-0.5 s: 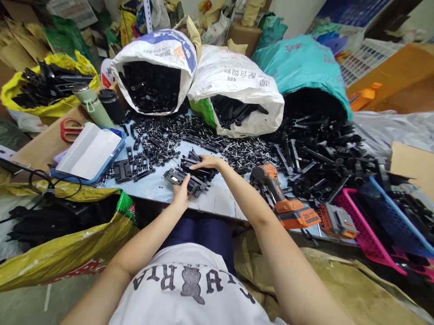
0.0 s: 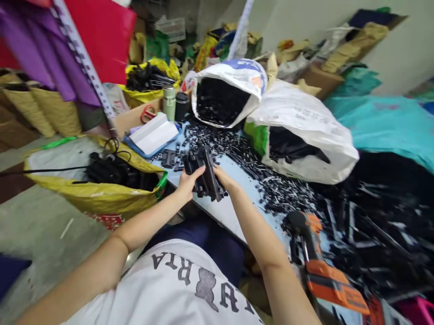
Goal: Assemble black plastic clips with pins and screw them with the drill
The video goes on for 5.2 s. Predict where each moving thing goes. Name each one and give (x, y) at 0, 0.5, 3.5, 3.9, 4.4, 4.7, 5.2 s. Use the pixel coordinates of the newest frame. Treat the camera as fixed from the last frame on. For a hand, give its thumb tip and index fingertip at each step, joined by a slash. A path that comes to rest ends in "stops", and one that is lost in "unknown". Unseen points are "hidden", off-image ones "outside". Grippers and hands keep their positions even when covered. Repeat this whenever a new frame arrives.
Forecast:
orange and grey cordless drill: (317, 260) (317, 260) (317, 260) (323, 259) (375, 276) (379, 280) (385, 286)
bunch of assembled black clips: (203, 173) (121, 167) hidden (133, 175) stops
left hand: (203, 168)/(198, 165) (109, 172)/(81, 170) (242, 142)/(241, 138) (258, 180)/(261, 168) (227, 206)/(232, 196) (223, 209)/(227, 198) (202, 183)/(192, 169)
right hand: (204, 166)/(200, 167) (126, 177)/(134, 165) unknown

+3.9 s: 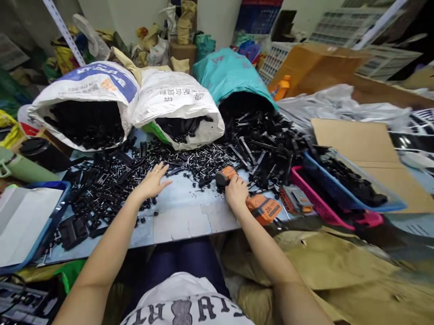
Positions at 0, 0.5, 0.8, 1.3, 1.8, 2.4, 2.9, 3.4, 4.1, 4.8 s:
orange and grey cordless drill: (247, 195) (270, 183) (273, 182) stops
flat black plastic clip body: hidden hidden hidden hidden hidden hidden hidden (166, 173) (195, 212) (189, 216)
left hand: (170, 180)/(167, 165) (157, 231)/(158, 213) (158, 234)/(158, 217) (126, 225)/(105, 220) (122, 223)/(99, 220) (126, 178)/(116, 176) (137, 156)/(128, 155) (157, 179)/(156, 172) (165, 204)/(163, 198) (177, 213)/(178, 201)
right hand: (230, 184)/(235, 176) (255, 170)/(258, 169) (258, 173)/(265, 169) (237, 194)/(240, 182) (199, 255)/(186, 233) (195, 244)/(186, 225) (178, 201)/(172, 191) (161, 163)/(163, 167) (202, 214)/(203, 203) (186, 204)/(179, 196)

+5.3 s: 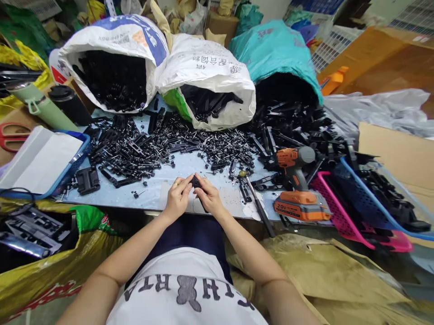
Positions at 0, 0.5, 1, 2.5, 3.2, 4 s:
flat black plastic clip body: (200, 191) (199, 198) (190, 191) (190, 192) (191, 192) (193, 195)
long black plastic lever: hidden hidden (216, 168) (215, 199) (211, 199) (209, 200)
small black plastic hinge piece: (193, 181) hidden hidden (181, 202) (180, 203) hidden
thin metal pin: hidden hidden hidden (173, 168) (172, 188) hidden
left hand: (190, 187)/(194, 177) (193, 194)/(199, 190) (193, 197)/(196, 189) (176, 171)/(174, 171) (179, 191)/(176, 190) (205, 206)/(202, 192)
right hand: (195, 191)/(192, 175) (258, 143)/(257, 142) (224, 174)/(224, 169) (203, 158)/(202, 157) (208, 188)/(208, 189) (208, 203)/(204, 192)

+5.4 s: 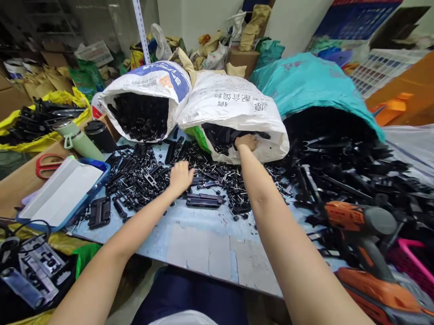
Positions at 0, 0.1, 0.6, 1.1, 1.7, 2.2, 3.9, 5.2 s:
flat black plastic clip body: hidden hidden (243, 147) (228, 242) (222, 245) (226, 260) (196, 244) (192, 247)
long black plastic lever: hidden hidden hidden hidden hidden hidden (340, 186) (218, 259)
small black plastic hinge piece: hidden hidden hidden (191, 229) (197, 239) (216, 244) hidden hidden
left hand: (193, 172)/(188, 166) (178, 160)/(173, 157) (158, 172)/(155, 167) (189, 231)/(189, 230) (197, 246)/(201, 232) (212, 257)/(216, 237) (203, 248)/(210, 238) (217, 275)/(212, 246)
right hand: (238, 138)/(246, 137) (238, 138)/(245, 137) (236, 151)/(241, 145) (231, 250)/(235, 232) (220, 248)/(215, 232) (225, 256)/(218, 231) (312, 178)/(315, 174) (222, 273)/(228, 263)

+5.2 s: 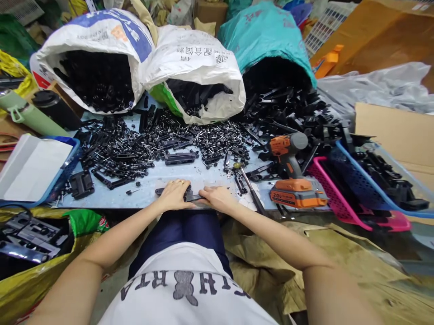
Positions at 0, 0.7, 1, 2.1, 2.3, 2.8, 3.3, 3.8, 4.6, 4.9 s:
flat black plastic clip body: (174, 191) (184, 191) (184, 191) (184, 191) (186, 190) (186, 192) (210, 242) (178, 166) stops
flat black plastic clip body: hidden hidden hidden hidden hidden hidden hidden hidden (159, 122) (180, 171)
long black plastic lever: (197, 197) (204, 198) (211, 198) (201, 198) (202, 195) (206, 196) hidden hidden hidden hidden
left hand: (194, 204)/(189, 187) (208, 168)/(207, 167) (209, 167)/(210, 166) (169, 185)/(168, 181) (185, 193)/(184, 180) (192, 202)/(192, 189) (179, 234)/(200, 221) (185, 171)/(186, 160) (134, 139)/(133, 138) (128, 139)/(127, 139)
right hand: (198, 202)/(203, 196) (209, 193)/(211, 189) (216, 164)/(215, 162) (200, 194)/(194, 190) (200, 202)/(197, 189) (204, 200)/(210, 192) (204, 205)/(190, 192) (169, 123)/(167, 124) (159, 111)/(164, 110) (187, 171)/(186, 158)

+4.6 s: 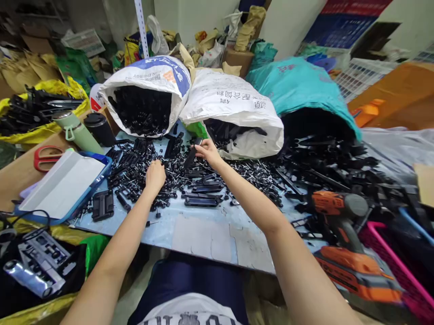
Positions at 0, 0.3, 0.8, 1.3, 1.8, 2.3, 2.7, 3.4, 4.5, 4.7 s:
flat black plastic clip body: (192, 155) (209, 213) (220, 230) (219, 228) (222, 244) (224, 242) (223, 249) (215, 237) (202, 237) (209, 234)
long black plastic lever: hidden hidden hidden hidden hidden hidden hidden (291, 227) (225, 244) (235, 245)
small black plastic hinge piece: hidden (158, 165) (166, 174) (199, 220) (206, 226) (213, 233) (218, 235) hidden hidden hidden
left hand: (163, 167)/(161, 165) (159, 167)/(159, 167) (175, 175)/(167, 175) (197, 222)/(200, 217) unknown
right hand: (195, 146)/(199, 144) (218, 216)/(217, 200) (238, 229)/(237, 222) (218, 233)/(213, 220) (224, 264)/(212, 262) (227, 229)/(218, 216) (223, 242)/(216, 221) (304, 224)/(295, 222) (235, 251)/(235, 244) (237, 252)/(239, 245)

